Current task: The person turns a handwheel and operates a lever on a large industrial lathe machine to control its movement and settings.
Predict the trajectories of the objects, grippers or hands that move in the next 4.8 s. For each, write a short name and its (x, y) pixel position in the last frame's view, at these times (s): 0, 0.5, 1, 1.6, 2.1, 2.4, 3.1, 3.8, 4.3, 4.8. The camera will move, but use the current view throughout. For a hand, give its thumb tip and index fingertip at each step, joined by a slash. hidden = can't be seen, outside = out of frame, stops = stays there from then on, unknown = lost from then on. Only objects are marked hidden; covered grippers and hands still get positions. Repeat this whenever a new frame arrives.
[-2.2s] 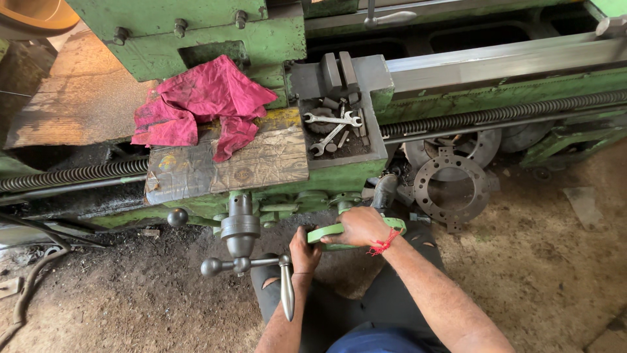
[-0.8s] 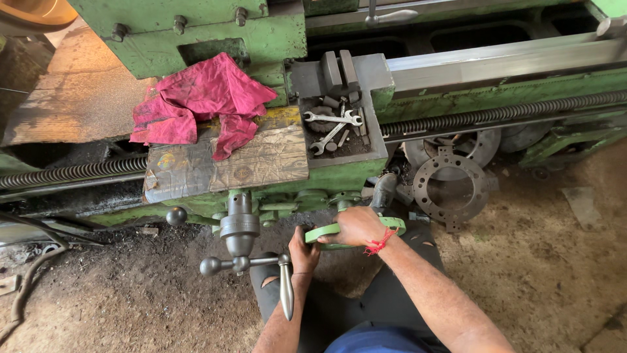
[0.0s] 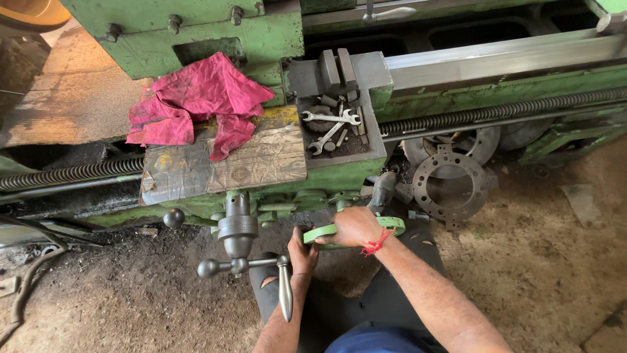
left hand: (316, 231)/(309, 231) (318, 233)/(309, 231) (317, 235)/(309, 231) (327, 237)/(322, 227) (324, 240)/(317, 233) (327, 232)/(317, 236) (326, 231)/(315, 238) (323, 231)/(315, 236) stops
right hand: (318, 246)/(345, 233) (318, 246)/(344, 232) (317, 245)/(345, 233) (317, 248)/(344, 231) (322, 245)/(338, 225) (336, 242)/(349, 219) (351, 246)/(358, 207) (369, 266)/(363, 213) (375, 254)/(382, 224) (374, 249)/(369, 248)

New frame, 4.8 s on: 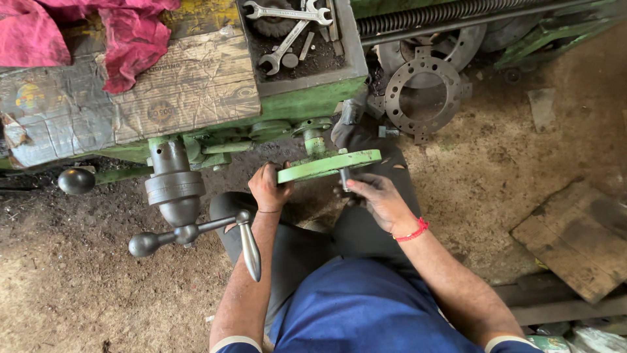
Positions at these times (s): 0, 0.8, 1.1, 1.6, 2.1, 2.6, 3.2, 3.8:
right hand: (352, 183)/(346, 181) (345, 181)/(338, 180) (345, 180)/(340, 180) (343, 181)/(339, 179) (351, 176)/(340, 177) (350, 183)/(342, 184) (343, 175)/(352, 158) (291, 190)/(297, 172)

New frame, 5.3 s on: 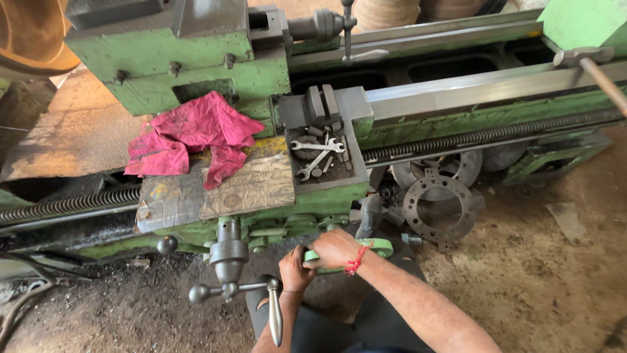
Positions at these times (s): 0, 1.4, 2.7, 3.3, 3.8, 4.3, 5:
green handwheel: (348, 255) (341, 259) (344, 255) (338, 256) (332, 267) (334, 258) (336, 261)
left hand: (311, 258)/(306, 253) (254, 310)/(250, 306) (417, 273)/(418, 273) (408, 283)/(408, 278) (399, 261)/(397, 252) (395, 269)/(390, 257) (309, 296)/(276, 278)
right hand: (307, 268)/(321, 254) (300, 271)/(316, 255) (303, 266)/(318, 252) (297, 267)/(312, 253) (291, 276)/(305, 260) stops

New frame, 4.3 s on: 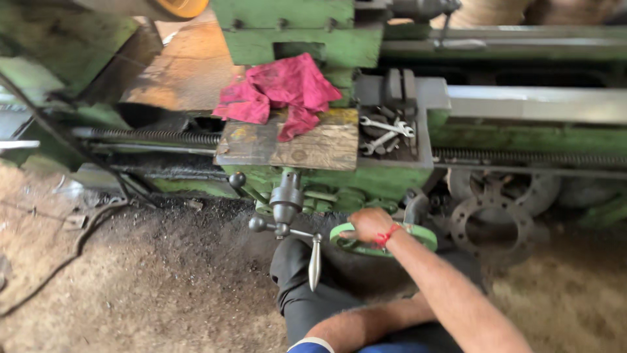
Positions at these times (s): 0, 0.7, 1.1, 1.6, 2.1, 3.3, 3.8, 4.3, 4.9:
left hand: (439, 271)/(437, 260) (349, 266)/(325, 240) (360, 240)/(348, 220) (349, 236)/(343, 227) (346, 233)/(339, 231) (345, 235)/(339, 230) (348, 231)/(340, 234) stops
right hand: (341, 237)/(357, 227) (341, 239)/(357, 232) (348, 227)/(341, 207) (341, 225)/(342, 217) (323, 282)/(320, 271) (348, 231)/(357, 226) (370, 258)/(371, 224) (369, 261)/(371, 220) (364, 249)/(366, 229)

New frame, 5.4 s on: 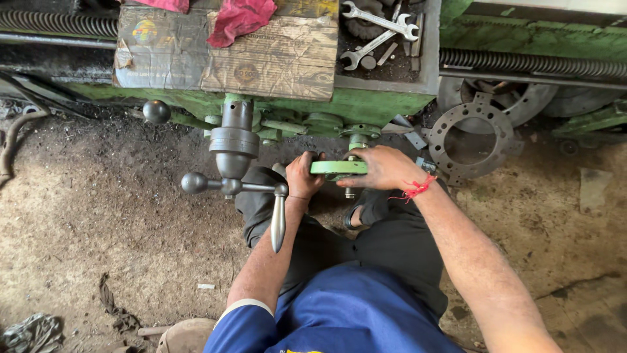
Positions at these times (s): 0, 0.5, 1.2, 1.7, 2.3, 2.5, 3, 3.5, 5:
green handwheel: (357, 171) (356, 171) (356, 172) (350, 177) (351, 173) (360, 176) (368, 177) (359, 175) (369, 175)
left hand: (324, 156)/(315, 160) (324, 156)/(313, 160) (331, 177)/(327, 155) (332, 175)/(322, 162) (334, 172)/(324, 160) (337, 172)/(326, 162) (334, 172)/(323, 162) stops

